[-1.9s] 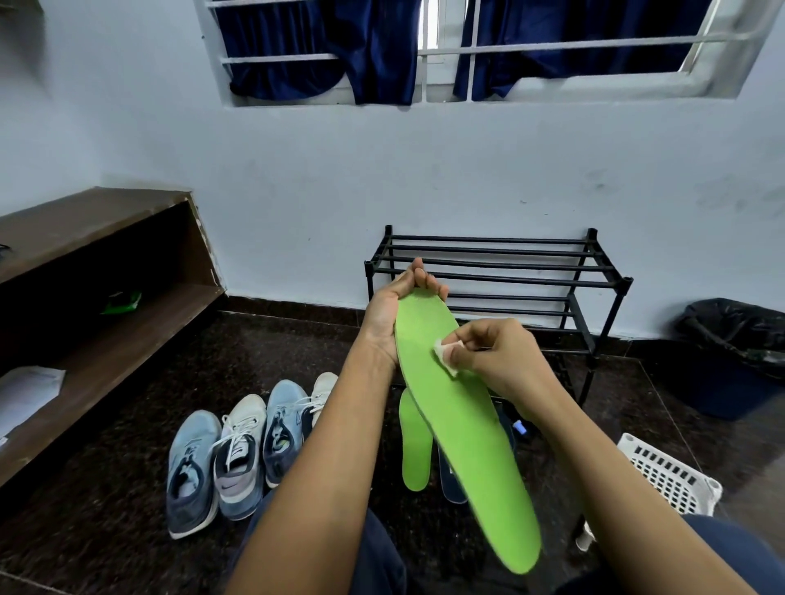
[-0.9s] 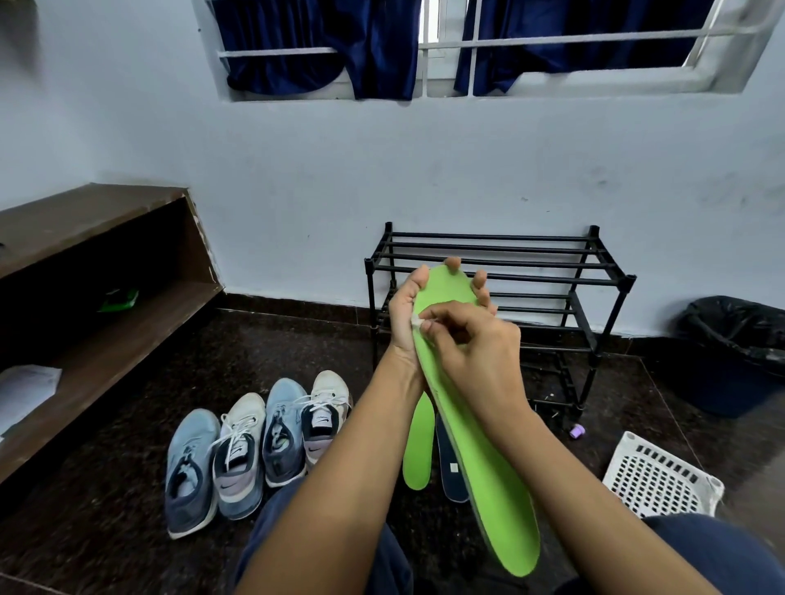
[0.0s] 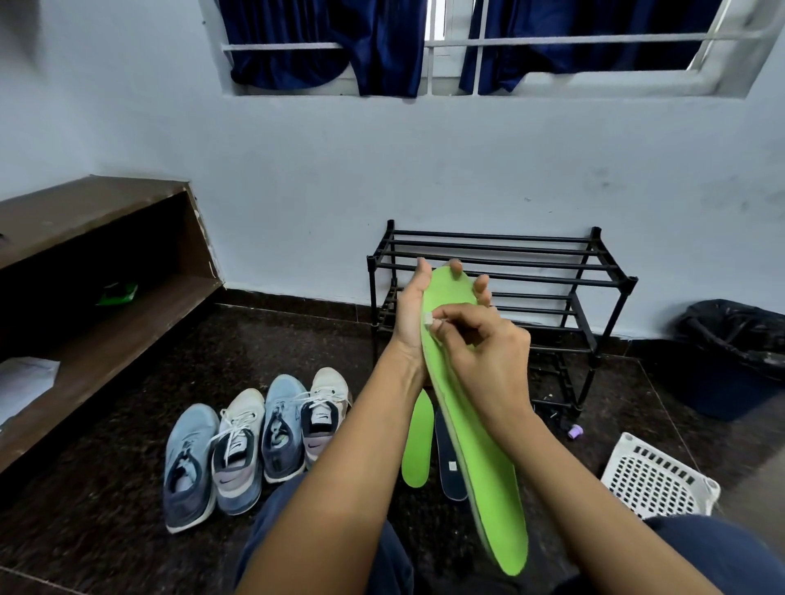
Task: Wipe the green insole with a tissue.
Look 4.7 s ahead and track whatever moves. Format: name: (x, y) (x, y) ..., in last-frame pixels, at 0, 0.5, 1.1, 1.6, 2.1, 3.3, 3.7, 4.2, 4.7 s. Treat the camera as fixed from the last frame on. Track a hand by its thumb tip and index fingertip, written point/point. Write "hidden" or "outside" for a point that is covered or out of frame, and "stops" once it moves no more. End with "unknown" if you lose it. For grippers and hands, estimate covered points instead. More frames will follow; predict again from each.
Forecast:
green insole: (471, 427) (483, 427) (480, 426) (461, 415) (479, 434) (497, 449) (447, 433) (420, 412) (417, 399)
white tissue: (430, 321) (442, 294) (451, 307) (417, 334) (460, 285) (430, 315) (384, 367) (436, 398) (431, 385)
left hand: (433, 258)/(463, 279) (437, 271)/(469, 284) (435, 273)/(473, 286) (405, 258)/(443, 269) (449, 277)/(493, 293) (438, 286)/(483, 300) (401, 273)/(427, 281) (371, 281)/(402, 283) (344, 332)/(365, 337)
right hand: (436, 322)/(433, 314) (458, 299)/(447, 290) (460, 308)/(452, 301) (418, 332)/(414, 327) (471, 286)/(465, 282) (440, 319)/(432, 308) (394, 366)/(385, 363) (436, 397)/(433, 397) (429, 386)/(427, 386)

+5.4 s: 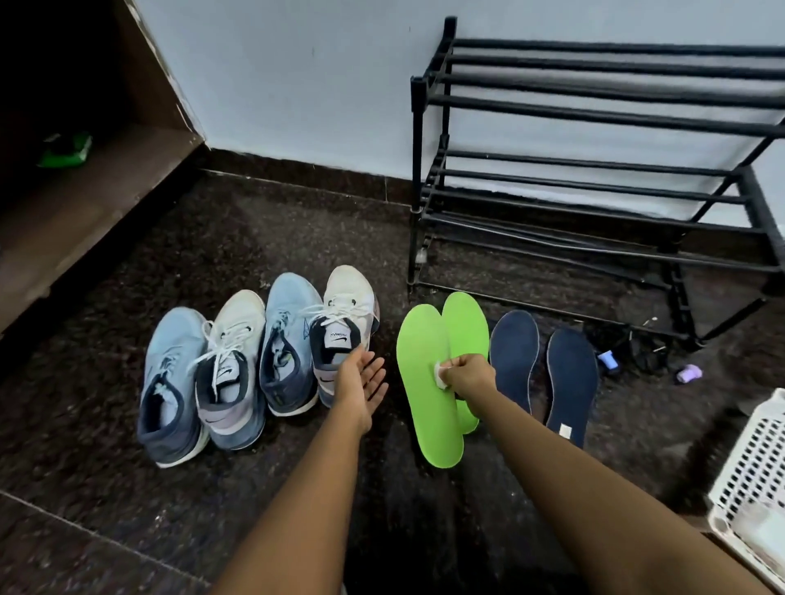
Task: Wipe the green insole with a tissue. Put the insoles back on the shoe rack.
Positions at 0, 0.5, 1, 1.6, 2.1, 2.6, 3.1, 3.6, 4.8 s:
green insole: (427, 385) (410, 363) (410, 338) stops
white tissue: (440, 375) (421, 357) (562, 314) outside hidden hidden hidden hidden hidden
navy insole: (514, 362) (514, 362) (514, 362) (514, 362) (514, 362) (514, 362) (514, 362) (514, 362) (540, 387)
navy insole: (570, 386) (570, 386) (570, 386) (570, 386) (570, 386) (570, 386) (570, 386) (570, 386) (580, 402)
left hand: (365, 346)/(380, 352) (380, 348)/(392, 353) (497, 311)/(508, 315) (762, 360)/(772, 365) outside outside (637, 340)/(647, 341) (537, 383)/(537, 387) (528, 409)/(537, 390)
right hand: (442, 370)/(444, 376) (421, 353)/(422, 361) (559, 317)/(564, 322) outside unknown

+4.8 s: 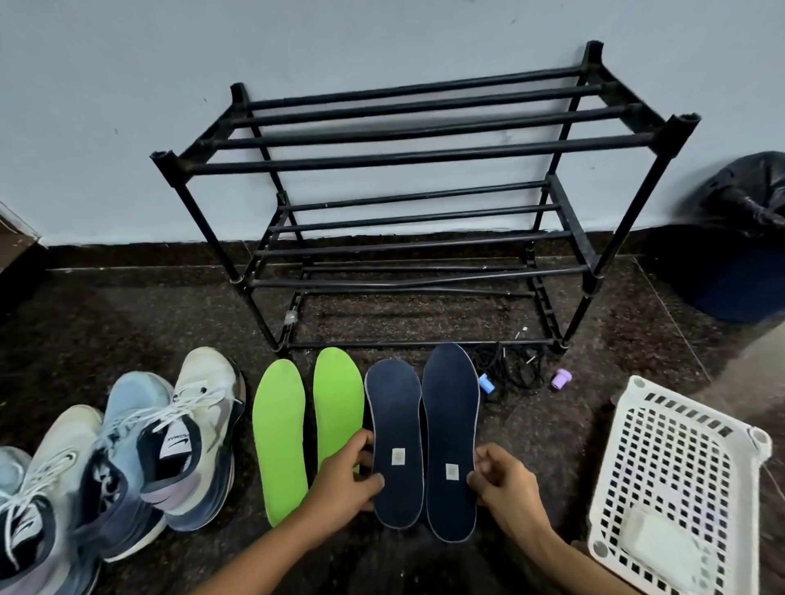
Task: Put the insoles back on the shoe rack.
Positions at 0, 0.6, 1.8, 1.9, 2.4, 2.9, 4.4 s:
navy insole: (396, 442) (425, 296) (456, 227) (460, 224) (471, 220) stops
navy insole: (450, 442) (491, 286) (524, 222) stops
left hand: (385, 472)/(389, 447) (411, 339)/(417, 316) (486, 287)/(446, 242) (488, 283)/(452, 241) (501, 278)/(462, 239) (474, 282)/(434, 236) (298, 521)/(289, 509)
right hand: (473, 477)/(465, 469) (511, 325)/(509, 315) (507, 269)/(538, 243) (506, 267)/(539, 242) (508, 263)/(540, 236) (499, 286)/(535, 254) (366, 495)/(367, 482)

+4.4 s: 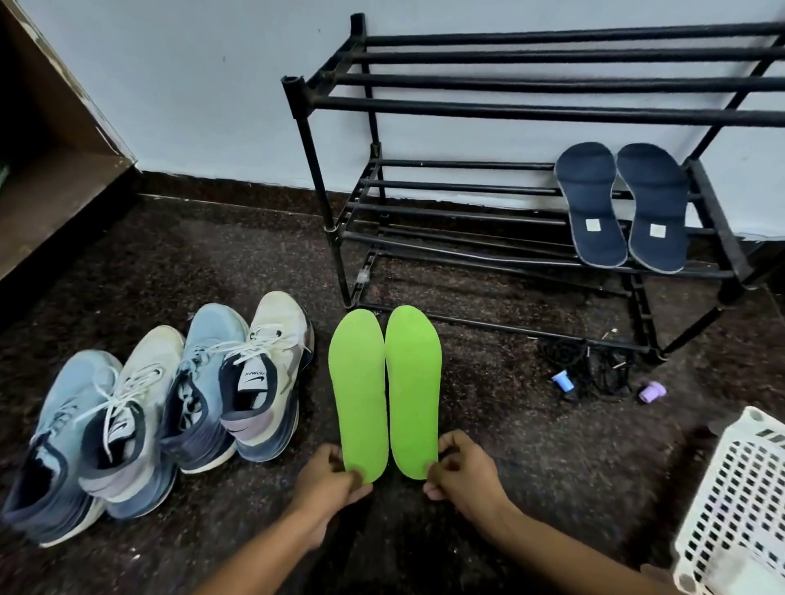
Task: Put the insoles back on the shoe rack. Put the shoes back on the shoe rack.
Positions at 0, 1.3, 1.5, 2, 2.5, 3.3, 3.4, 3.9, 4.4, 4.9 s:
green insole: (359, 395) (396, 192) stops
green insole: (413, 391) (467, 198) (459, 199) (447, 194) (449, 186) stops
white sneaker: (133, 420) (133, 420) (133, 420) (133, 420) (133, 420) (133, 420) (129, 416) (97, 396) outside outside
white sneaker: (266, 374) (266, 374) (266, 374) (266, 374) (266, 374) (266, 374) (259, 370) (245, 363) (137, 161) outside
left hand: (362, 479)/(353, 465) (378, 241)/(369, 237) (394, 238)/(370, 222) (390, 236)/(371, 221) (384, 241)/(354, 222) (169, 409)/(130, 407) (160, 449)/(119, 441) (90, 419)/(82, 433) outside outside
right hand: (432, 469)/(436, 458) (464, 254)/(477, 246) (449, 254)/(465, 247) (441, 244)/(454, 240) (430, 255)/(444, 258) (214, 428)/(226, 406) (219, 457)/(232, 407) (214, 407)/(209, 392) outside unknown

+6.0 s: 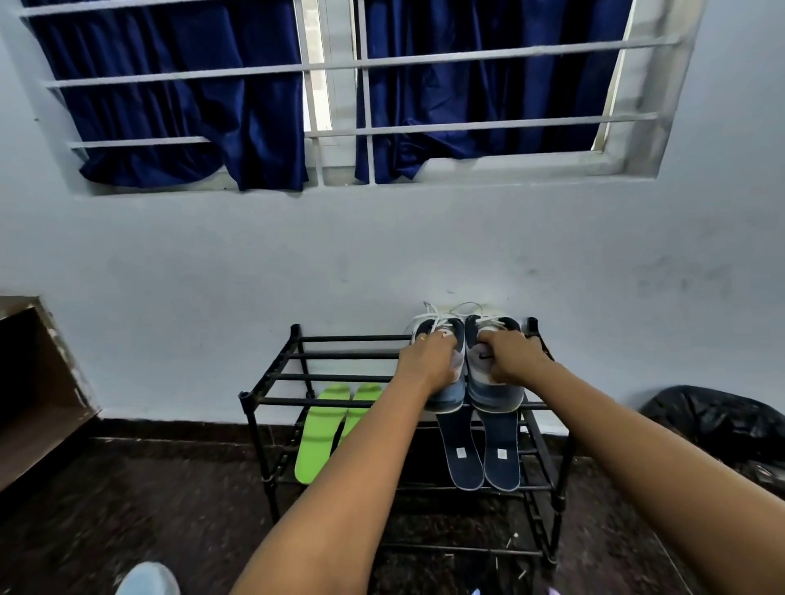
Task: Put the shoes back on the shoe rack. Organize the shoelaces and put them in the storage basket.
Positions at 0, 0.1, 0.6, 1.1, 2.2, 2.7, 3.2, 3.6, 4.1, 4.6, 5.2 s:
light blue sneaker: outside outside outside outside outside (53, 450) (260, 342) (298, 353) stops
light blue sneaker: (148, 580) (148, 580) (148, 580) (148, 580) outside (166, 422) (332, 333) (351, 351) stops
left hand: (453, 360)/(447, 348) (452, 361)/(446, 348) (357, 417)/(335, 358) outside outside (35, 526)/(29, 490) (252, 374)/(247, 346) (292, 367)/(292, 346) (314, 416)/(296, 379) outside outside
right hand: (483, 350)/(487, 355) (484, 353)/(484, 355) (414, 400)/(419, 365) outside/(124, 560) outside (106, 512)/(123, 469) (296, 366)/(302, 340) (330, 375)/(331, 351) (353, 410)/(347, 362) outside outside

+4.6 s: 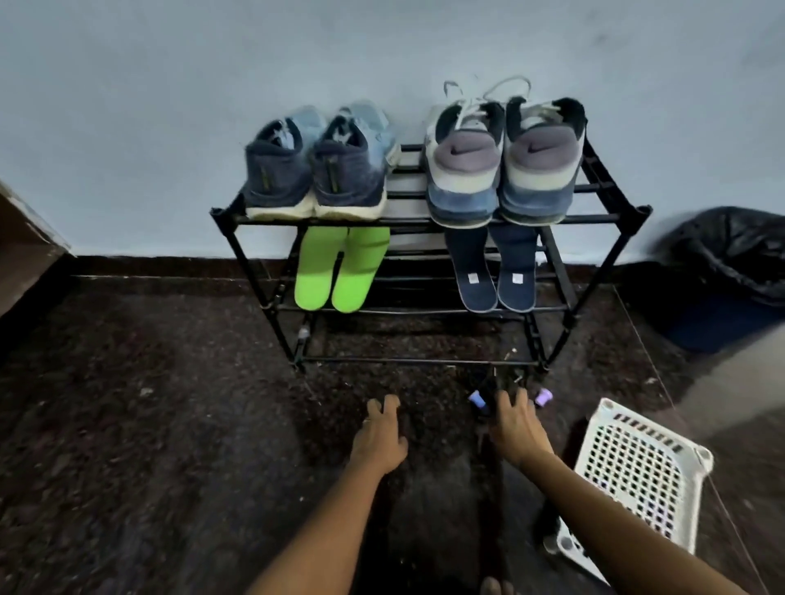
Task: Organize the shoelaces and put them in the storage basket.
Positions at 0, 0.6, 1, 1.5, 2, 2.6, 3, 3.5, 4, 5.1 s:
black shoelaces: (503, 383) (503, 383) (509, 378) (536, 320) (577, 324) (477, 356) (555, 294) (515, 329) (536, 303) (493, 346)
left hand: (404, 435)/(397, 404) (425, 464)/(418, 446) (425, 436)/(418, 418) (433, 380)/(420, 356) (458, 335)/(429, 296) (506, 365)/(506, 337) (439, 340)/(456, 377) (490, 340)/(495, 383) (485, 339)/(495, 374) (506, 345)/(488, 365)
right hand: (500, 425)/(500, 405) (495, 443)/(496, 414) (514, 370)/(519, 371) (542, 233)/(546, 236) (609, 126)/(605, 104) (447, 353)/(446, 337) (768, 198)/(749, 221) (561, 354)/(550, 300) (639, 264)/(627, 286) (500, 346)/(508, 355)

